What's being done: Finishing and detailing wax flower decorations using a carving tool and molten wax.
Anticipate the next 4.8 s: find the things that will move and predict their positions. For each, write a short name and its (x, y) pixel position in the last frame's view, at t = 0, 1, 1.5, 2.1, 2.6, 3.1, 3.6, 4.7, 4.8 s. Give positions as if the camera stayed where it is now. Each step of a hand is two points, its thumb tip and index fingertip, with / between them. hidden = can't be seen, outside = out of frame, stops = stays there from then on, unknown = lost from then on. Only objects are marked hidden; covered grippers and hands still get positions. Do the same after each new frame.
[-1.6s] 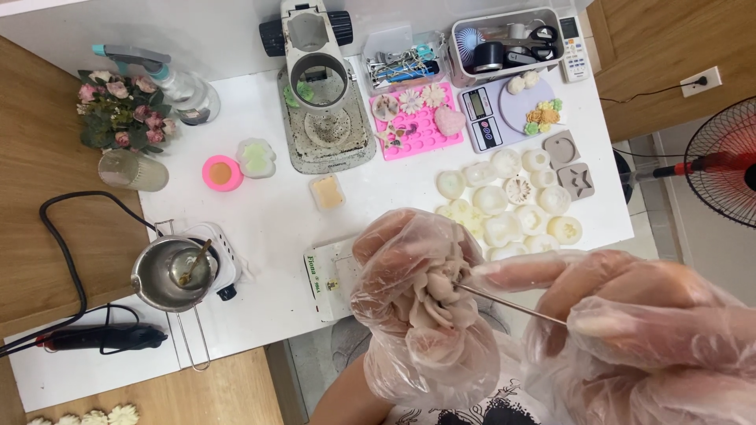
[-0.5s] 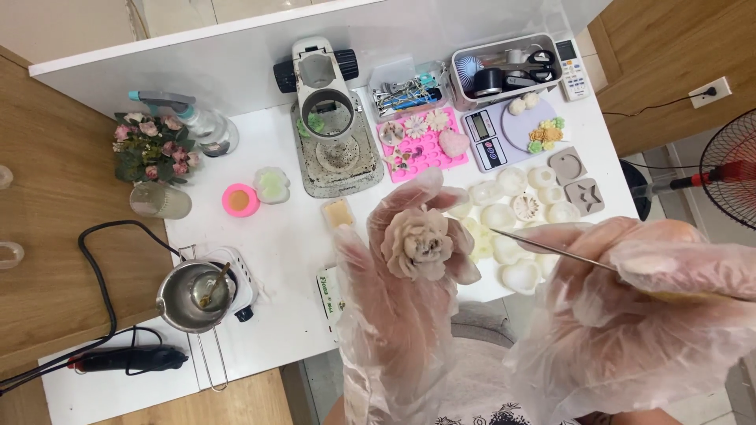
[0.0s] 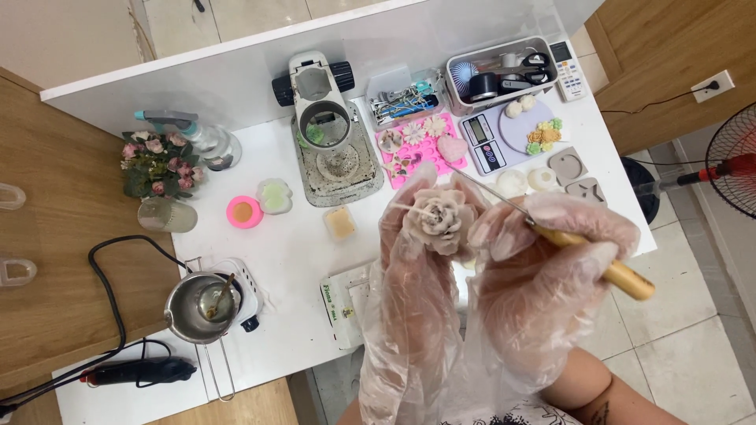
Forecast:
greyish wax flower with wick: (438, 220) (411, 235) (405, 233) (411, 234) (412, 246) (414, 249) (410, 232) (427, 247) (426, 246)
wooden-handled needle carving tool: (549, 234) (551, 326) (544, 316) (531, 313) (540, 325) (551, 332) (533, 271) (574, 296) (569, 292)
left hand: (387, 215)/(412, 164) (361, 231)/(388, 175) (336, 228)/(392, 188) (345, 223)/(392, 191) (352, 227)/(390, 209) (376, 241)/(394, 213) (353, 220)/(393, 191) (366, 224)/(428, 197) (365, 223)/(424, 196)
right hand: (604, 251)/(525, 229) (525, 303)/(518, 322) (536, 297)/(522, 312) (476, 305)/(490, 319) (522, 305)/(514, 322) (485, 328)/(513, 331) (491, 265)/(471, 263) (517, 271)/(509, 287) (519, 282)/(514, 279)

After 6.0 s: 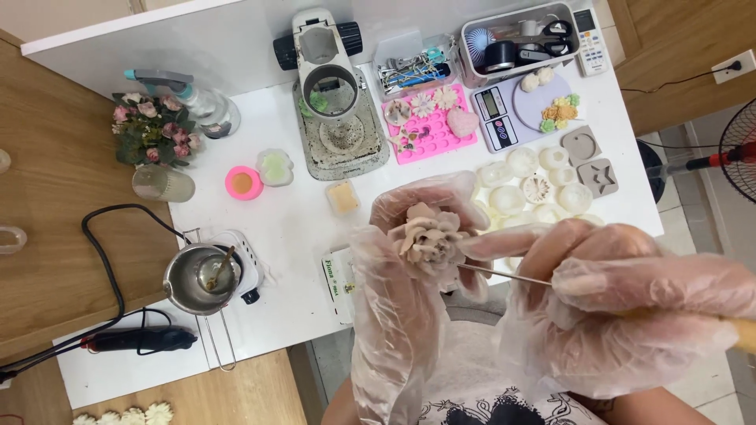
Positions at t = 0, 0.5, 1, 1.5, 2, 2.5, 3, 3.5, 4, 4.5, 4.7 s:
greyish wax flower with wick: (430, 242) (430, 245) (430, 247) (419, 246) (420, 246) (415, 245) (421, 234) (437, 249) (442, 253) (429, 237) (420, 235)
wooden-handled needle carving tool: (614, 301) (601, 322) (590, 344) (617, 336) (564, 352) (531, 353) (535, 342) (602, 275) (578, 229) (608, 221) (567, 233)
left hand: (375, 230)/(430, 200) (364, 243)/(424, 221) (366, 247)/(424, 218) (348, 235)/(411, 215) (383, 275)/(396, 208) (406, 285)/(396, 214) (406, 250)/(405, 209) (364, 203)/(433, 205) (365, 197)/(423, 197) (362, 195)/(414, 192) (359, 205)/(412, 199)
right hand: (684, 304)/(582, 303) (531, 297)/(547, 317) (532, 341)/(538, 326) (522, 294)/(551, 314) (540, 320)/(537, 329) (477, 365)/(505, 335) (484, 326)/(490, 320) (569, 252)/(557, 252) (583, 188)/(569, 217) (645, 183)/(588, 220) (582, 196)/(558, 229)

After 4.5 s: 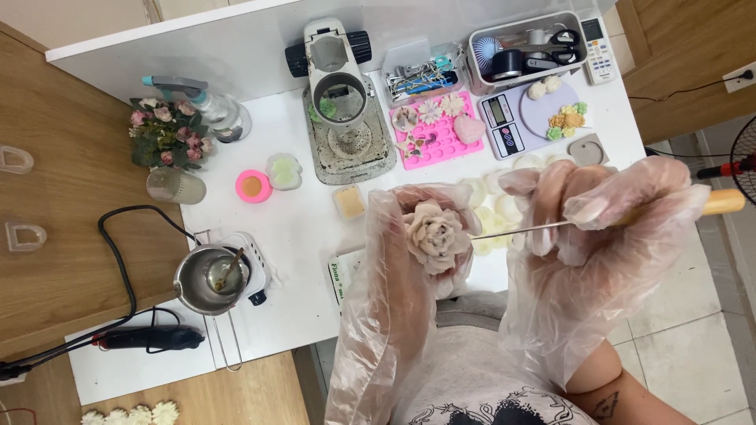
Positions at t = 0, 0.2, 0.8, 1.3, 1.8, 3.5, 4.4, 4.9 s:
greyish wax flower with wick: (437, 236) (429, 234) (432, 240) (428, 241) (421, 232) (442, 246) (433, 262) (408, 212)
wooden-handled needle carving tool: (608, 217) (571, 231) (572, 241) (572, 246) (591, 268) (539, 195) (622, 140) (509, 156)
left hand: (373, 194)/(423, 193) (370, 204)/(421, 199) (378, 205)/(424, 204) (384, 198)/(421, 205) (370, 214)/(413, 198) (372, 194)/(454, 210) (414, 232)/(434, 227) (392, 213)/(394, 169)
right hand: (643, 181)/(590, 217) (584, 194)/(561, 226) (579, 197)/(555, 228) (583, 224)/(544, 236) (590, 239)/(548, 256) (614, 195)/(543, 194) (650, 143)/(595, 144) (480, 165)/(488, 132)

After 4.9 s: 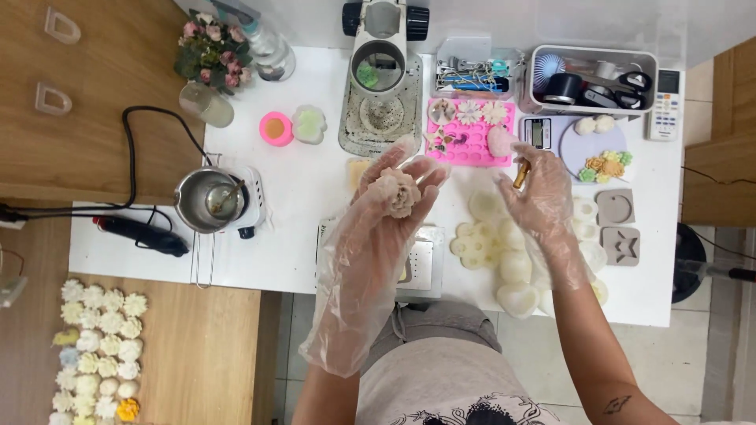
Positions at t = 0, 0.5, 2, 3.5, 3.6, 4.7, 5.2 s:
greyish wax flower with wick: (396, 192) (335, 242) (140, 252) (137, 215) (134, 214) (145, 207) (127, 214)
wooden-handled needle carving tool: (521, 175) (483, 143) (446, 114) stops
long gold spoon: (228, 196) (228, 196) (173, 193) (84, 201) (69, 204) (60, 225) (1, 225)
left hand: (377, 187)/(398, 147) (323, 243)/(329, 209) (158, 258)/(133, 232) (153, 224)/(115, 200) (151, 222)/(114, 197) (161, 220)/(136, 193) (137, 223)/(123, 196)
right hand: (498, 178)/(518, 147) (462, 151)/(488, 137) (232, 173)/(238, 178) (194, 174)/(204, 185) (180, 182)/(198, 193) (146, 239)/(161, 242) (88, 235)/(122, 240)

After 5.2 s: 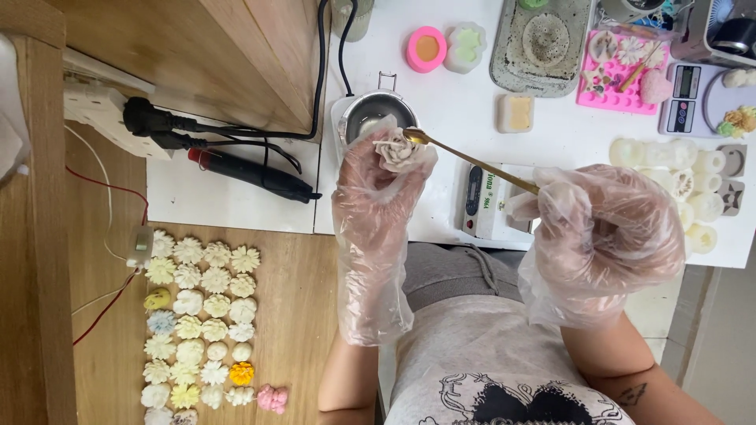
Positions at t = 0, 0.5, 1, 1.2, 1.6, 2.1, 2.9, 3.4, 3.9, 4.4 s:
greyish wax flower with wick: (400, 151) (388, 180) (412, 228) (412, 251) (439, 350) outside outside outside (195, 423) outside
long gold spoon: (475, 162) (463, 117) (392, 136) (382, 139) stops
left hand: (425, 165)/(390, 126) (410, 196)/(376, 156) (429, 237)/(400, 192) (431, 243)/(395, 209) (469, 310)/(435, 285) (476, 399)/(433, 395) (237, 420)/outside (209, 412)/outside (210, 406)/(193, 424) outside
right hand: (551, 187)/(556, 195) (528, 111)/(525, 119) (424, 137)/(427, 137) (444, 139)/(470, 109) (453, 329)/(452, 331) (471, 410)/(469, 401) outside (362, 399)/(352, 386) (369, 386)/(362, 373) (420, 361)/(414, 346)

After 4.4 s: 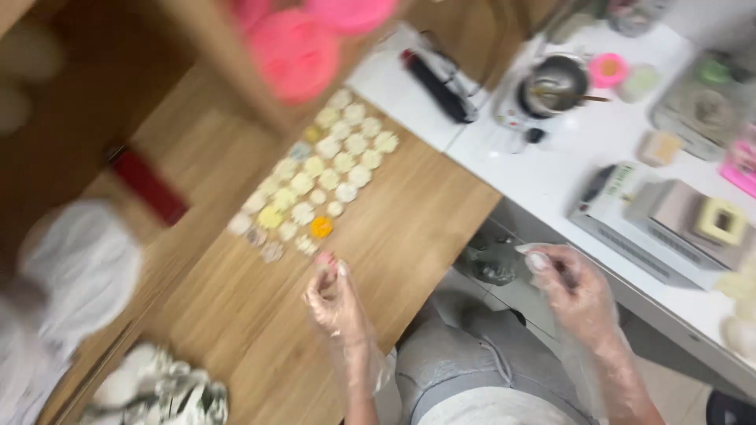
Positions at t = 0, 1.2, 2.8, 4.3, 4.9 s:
right hand: (537, 265)/(532, 257) outside outside outside outside

